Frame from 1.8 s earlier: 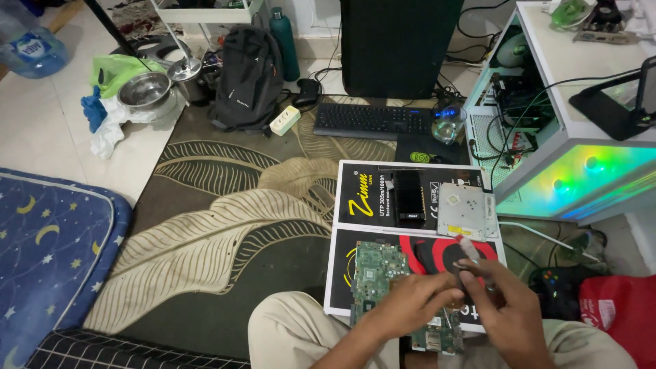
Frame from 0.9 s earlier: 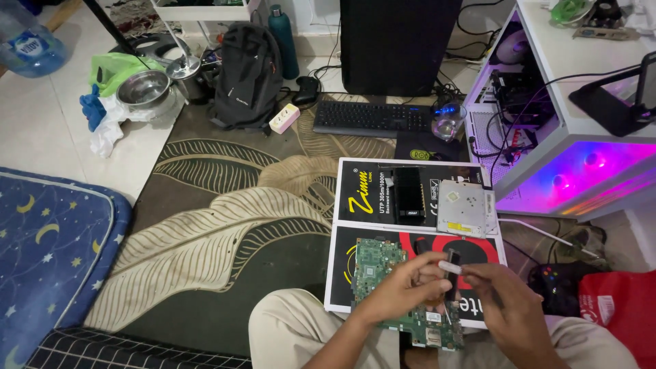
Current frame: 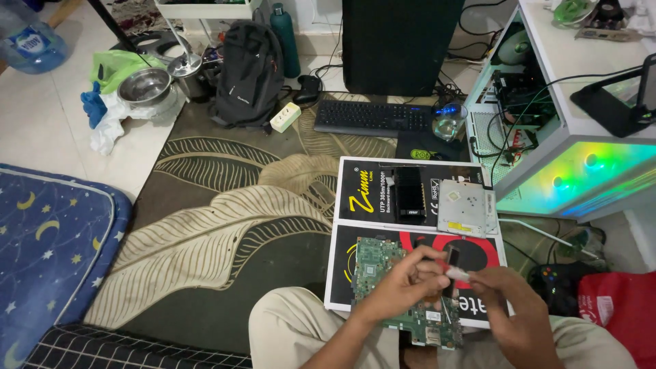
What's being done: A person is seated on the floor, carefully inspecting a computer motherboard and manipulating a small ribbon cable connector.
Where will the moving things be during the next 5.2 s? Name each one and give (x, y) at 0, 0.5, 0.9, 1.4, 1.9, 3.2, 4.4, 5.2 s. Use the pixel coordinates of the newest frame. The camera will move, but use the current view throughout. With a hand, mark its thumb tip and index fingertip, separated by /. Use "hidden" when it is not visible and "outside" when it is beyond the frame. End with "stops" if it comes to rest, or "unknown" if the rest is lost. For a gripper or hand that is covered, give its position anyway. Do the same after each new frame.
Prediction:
laptop heatsink with copper heat pipe: (448, 277) (432, 274) (440, 277) (442, 280) (437, 277) (425, 270) (427, 269) (434, 275)
toothbrush: (476, 281) (481, 269) (473, 275) (473, 272) (473, 274) (477, 270) (469, 262) (454, 264)
left hand: (442, 284)/(446, 260) (425, 273)/(428, 247) (435, 279)/(437, 256) (436, 281)/(438, 256) (432, 277)/(435, 251) (421, 269)/(423, 242) (422, 269)/(425, 242) (428, 276)/(430, 252)
right hand: (477, 293)/(475, 283) (483, 277)/(478, 266) (472, 282)/(469, 269) (471, 281)/(468, 271) (470, 283)/(469, 272) (474, 279)/(472, 270) (465, 271)/(462, 260) (452, 272)/(449, 262)

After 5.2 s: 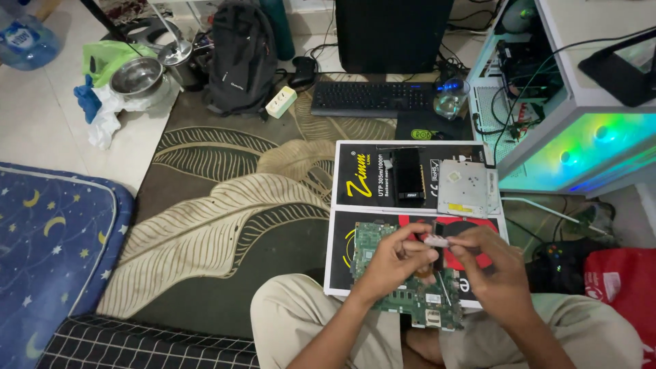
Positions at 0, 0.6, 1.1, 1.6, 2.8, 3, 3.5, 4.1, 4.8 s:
laptop heatsink with copper heat pipe: (437, 256) (438, 259) (443, 261) (438, 256) (446, 259) (434, 249) (441, 253) (425, 244) (444, 256)
toothbrush: (457, 245) (470, 242) (468, 249) (478, 248) (470, 252) (481, 246) (474, 249) (480, 249) (471, 247)
left hand: (430, 258)/(432, 233) (434, 261)/(436, 235) (437, 265)/(440, 235) (431, 257)/(434, 228) (436, 260)/(441, 231) (426, 254)/(430, 224) (432, 259)/(436, 228) (422, 251)/(424, 220) (436, 260)/(441, 228)
right hand: (456, 253)/(452, 243) (469, 250)/(465, 240) (467, 259)/(463, 248) (474, 258)/(472, 250) (468, 263)/(465, 250) (476, 255)/(474, 246) (471, 260)/(466, 250) (476, 257)/(472, 251) (468, 258)/(465, 249)

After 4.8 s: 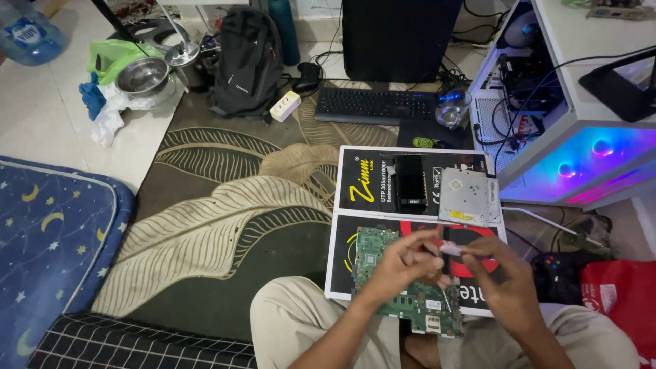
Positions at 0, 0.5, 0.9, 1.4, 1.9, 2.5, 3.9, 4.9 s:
laptop heatsink with copper heat pipe: (444, 260) (441, 256) (419, 242) (431, 244) (422, 242) (436, 260) (435, 254) (424, 258)
toothbrush: (470, 252) (471, 259) (476, 250) (462, 258) (461, 255) (457, 248) (460, 269) (480, 264)
left hand: (436, 264)/(442, 233) (431, 260)/(436, 230) (414, 249)/(415, 219) (424, 255)/(427, 223) (415, 255)/(416, 221) (432, 266)/(431, 233) (423, 263)/(431, 236) (420, 256)/(435, 237)
right hand: (467, 263)/(465, 254) (467, 268)/(463, 260) (473, 259)/(470, 252) (461, 268)/(458, 257) (462, 262)/(466, 257) (452, 246)/(451, 246) (462, 276)/(457, 267) (478, 272)/(474, 263)

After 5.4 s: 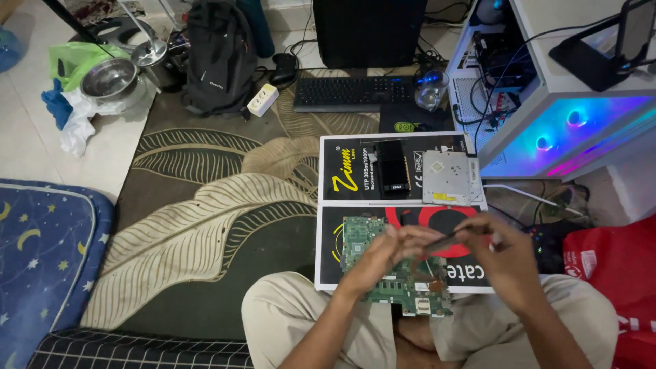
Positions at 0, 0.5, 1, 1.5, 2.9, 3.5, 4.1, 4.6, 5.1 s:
laptop heatsink with copper heat pipe: (436, 244) (423, 220) (420, 223) (413, 213) (394, 206) (425, 235) (433, 248) (431, 249) (450, 225)
toothbrush: (494, 238) (472, 224) (449, 228) (461, 225) (442, 238) (504, 220) (494, 231) (503, 219) (534, 220)
left hand: (392, 225)/(433, 239) (412, 226)/(430, 224) (415, 228)/(426, 243) (406, 223)/(417, 236) (395, 220)/(404, 195) (407, 227)/(420, 235) (413, 239)/(424, 241) (410, 239)/(421, 247) (419, 253)/(440, 231)
right hand: (462, 241)/(458, 232) (470, 238)/(472, 222) (452, 240)/(449, 234) (463, 233)/(463, 231) (447, 244)/(440, 238) (510, 237)/(515, 225) (505, 249)/(493, 242) (516, 243)/(513, 233) (551, 219)/(501, 211)

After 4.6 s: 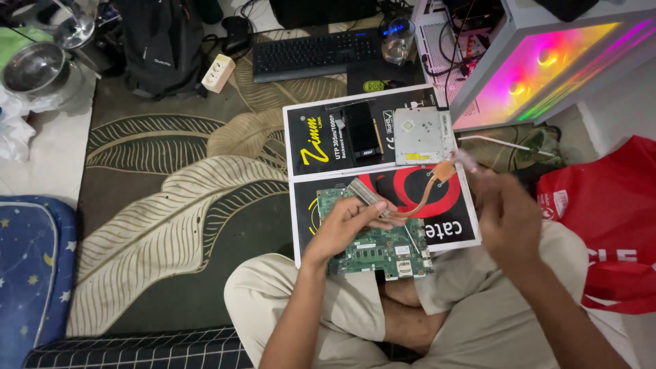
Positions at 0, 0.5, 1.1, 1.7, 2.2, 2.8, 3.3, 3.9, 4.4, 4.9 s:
laptop heatsink with copper heat pipe: (404, 214) (421, 186) (403, 212) (389, 207) (389, 201) (388, 200) (391, 206) (388, 203) stops
toothbrush: (476, 173) (505, 171) (447, 190) (428, 201) (461, 172) (461, 177) (443, 190) (445, 191) (463, 180) (454, 183)
left hand: (382, 207)/(394, 213) (393, 219)/(411, 195) (388, 206)/(419, 198) (392, 205)/(406, 206) (383, 203)/(397, 204) (384, 202)/(397, 203) (390, 207)/(404, 209) (387, 206)/(398, 205) (385, 204)/(399, 207) (384, 202)/(396, 201)
right hand: (489, 196)/(486, 187) (522, 168)/(472, 165) (443, 189)/(444, 183) (457, 213)/(440, 197) (489, 179)/(477, 176) (479, 187)/(465, 183) (460, 201)/(448, 193) (464, 203)/(456, 197) (463, 192)/(461, 174) (457, 198)/(457, 187)

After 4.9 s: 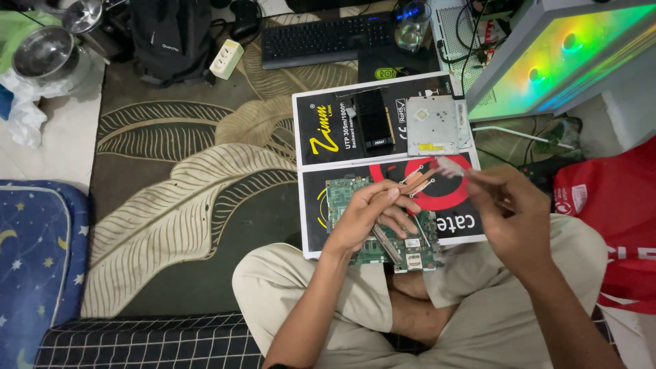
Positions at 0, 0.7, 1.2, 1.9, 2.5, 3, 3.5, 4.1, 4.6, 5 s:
laptop heatsink with copper heat pipe: (400, 192) (420, 175) (410, 167) (413, 159) (414, 156) (405, 156) (421, 176) (420, 210) (391, 195) (390, 194)
toothbrush: (468, 175) (541, 156) (469, 166) (421, 193) (414, 189) (467, 164) (525, 156) (502, 146) (427, 187) (467, 169)
left hand: (394, 194)/(407, 193) (421, 207)/(433, 200) (411, 197)/(419, 189) (402, 194)/(406, 185) (397, 193)/(399, 183) (398, 191)/(407, 188) (405, 196)/(421, 206) (416, 212)/(428, 195) (387, 190)/(404, 185) (381, 191)/(397, 183)
right hand: (471, 192)/(472, 180) (499, 157)/(497, 161) (472, 191)/(477, 178) (432, 201)/(429, 204) (426, 198)/(424, 194) (474, 183)/(477, 179) (489, 189)/(485, 153) (474, 161)/(464, 173) (450, 204)/(442, 191) (484, 189)/(480, 178)

